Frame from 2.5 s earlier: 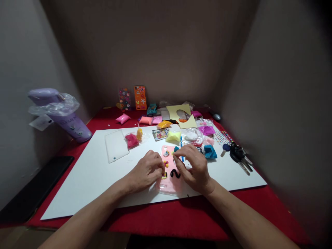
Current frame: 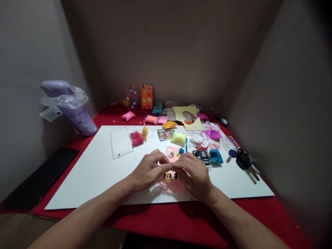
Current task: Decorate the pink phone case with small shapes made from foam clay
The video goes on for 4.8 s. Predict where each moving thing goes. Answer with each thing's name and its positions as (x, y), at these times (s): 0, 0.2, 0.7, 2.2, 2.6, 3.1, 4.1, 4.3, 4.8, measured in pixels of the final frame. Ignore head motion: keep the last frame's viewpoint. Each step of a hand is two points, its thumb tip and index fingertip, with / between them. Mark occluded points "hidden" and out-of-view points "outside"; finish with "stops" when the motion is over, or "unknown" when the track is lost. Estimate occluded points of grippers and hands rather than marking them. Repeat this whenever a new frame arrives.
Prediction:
left hand: (172, 164)/(169, 170) (172, 165)/(170, 171) (170, 164)/(169, 173) (170, 164)/(169, 169) (169, 164)/(169, 169) (170, 164)/(168, 168) (170, 162)/(167, 164) (167, 159)/(164, 161) (156, 147)/(159, 148)
right hand: (175, 167)/(171, 169) (175, 167)/(170, 170) (174, 168)/(170, 170) (174, 168)/(171, 169) (174, 168)/(171, 169) (176, 168)/(171, 169) (187, 154)/(184, 154) (195, 140)/(192, 143) (180, 135)/(181, 139)

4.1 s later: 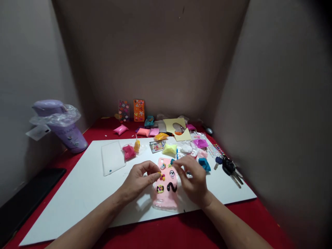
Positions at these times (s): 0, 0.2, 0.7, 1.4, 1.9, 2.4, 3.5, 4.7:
small clear bag of yellow-orange foam clay: (137, 146) (137, 146) (137, 146) (137, 146) (137, 146) (152, 131) (170, 162) (164, 161)
left hand: (162, 174)/(159, 177) (159, 172)/(157, 173) (149, 161)/(151, 161) (152, 164)/(149, 170) (128, 143)/(129, 147) (133, 148)/(133, 151) (171, 164)/(171, 166) (169, 167)/(163, 162)
right hand: (177, 165)/(174, 165) (183, 151)/(182, 154) (171, 147)/(172, 150) (183, 137)/(183, 140) (143, 143)/(133, 141) (157, 133)/(154, 129) (177, 157)/(175, 157) (174, 162)/(170, 159)

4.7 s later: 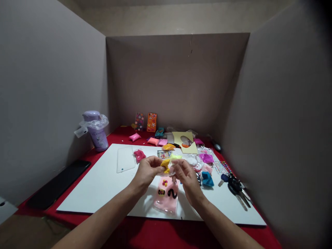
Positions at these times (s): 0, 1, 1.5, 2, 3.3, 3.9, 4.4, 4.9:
small clear bag of yellow-orange foam clay: (167, 165) (170, 164) (170, 164) (170, 165) (170, 165) (169, 171) (152, 148) (147, 175)
left hand: (169, 169)/(166, 165) (166, 163)/(166, 163) (169, 165)/(168, 166) (174, 171)/(168, 167) (169, 171)/(170, 163) (171, 172)/(170, 174) (151, 152)/(153, 151) (137, 182)/(138, 188)
right hand: (174, 165)/(172, 163) (170, 171)/(170, 174) (171, 171)/(171, 177) (171, 172)/(169, 181) (175, 167)/(172, 169) (171, 174)/(173, 172) (177, 167)/(177, 161) (173, 175)/(169, 173)

